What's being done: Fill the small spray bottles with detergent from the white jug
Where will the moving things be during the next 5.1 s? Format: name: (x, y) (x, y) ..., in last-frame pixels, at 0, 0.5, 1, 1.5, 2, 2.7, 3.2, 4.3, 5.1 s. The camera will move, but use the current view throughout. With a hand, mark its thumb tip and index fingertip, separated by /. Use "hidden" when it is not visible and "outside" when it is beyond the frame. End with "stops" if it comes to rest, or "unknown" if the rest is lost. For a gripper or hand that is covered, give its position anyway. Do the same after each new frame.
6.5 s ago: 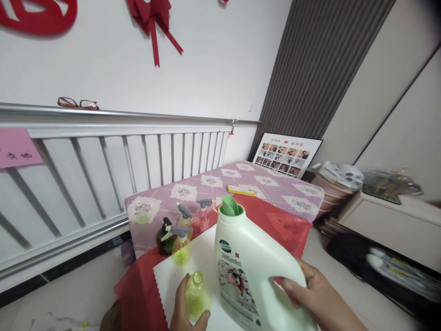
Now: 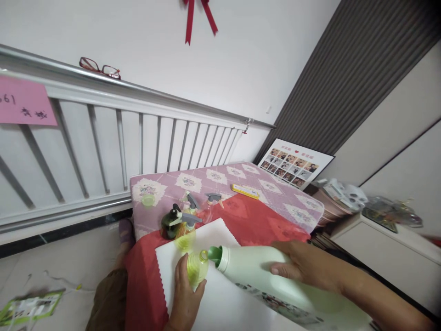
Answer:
white detergent jug: (279, 285) (278, 281) (278, 277) (279, 276) (278, 277) (280, 278) stops

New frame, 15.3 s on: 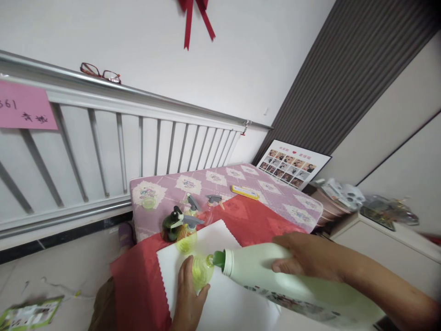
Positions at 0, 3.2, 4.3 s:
white detergent jug: (285, 279) (230, 249) (230, 249)
small yellow-green ribbed bottle: (201, 271) hidden (205, 310)
gray trigger spray head: hidden (262, 255) (231, 294)
right hand: (276, 264)/(283, 263) (267, 259)/(270, 265) (217, 293)/(215, 274)

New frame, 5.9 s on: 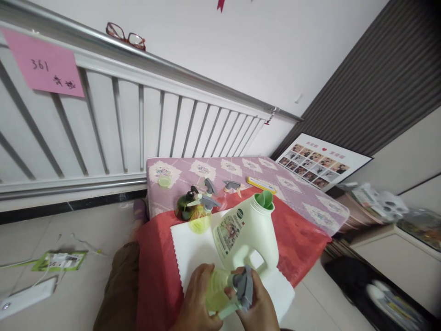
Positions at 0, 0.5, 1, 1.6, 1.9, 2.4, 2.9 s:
gray trigger spray head: (243, 288) (239, 281) (237, 272) (238, 273) (240, 277) (240, 276) (230, 273)
left hand: (211, 306)/(209, 267) (209, 306)/(206, 264) (206, 299)/(204, 264) (206, 302)/(204, 264) (206, 301)/(205, 264) (208, 302)/(203, 264) (218, 295)/(203, 264)
right hand: (226, 287)/(232, 275) (234, 284)/(231, 260) (225, 286)/(228, 261) (232, 289)/(229, 265) (227, 287)/(230, 268) (228, 283)/(225, 268) (226, 287)/(224, 270)

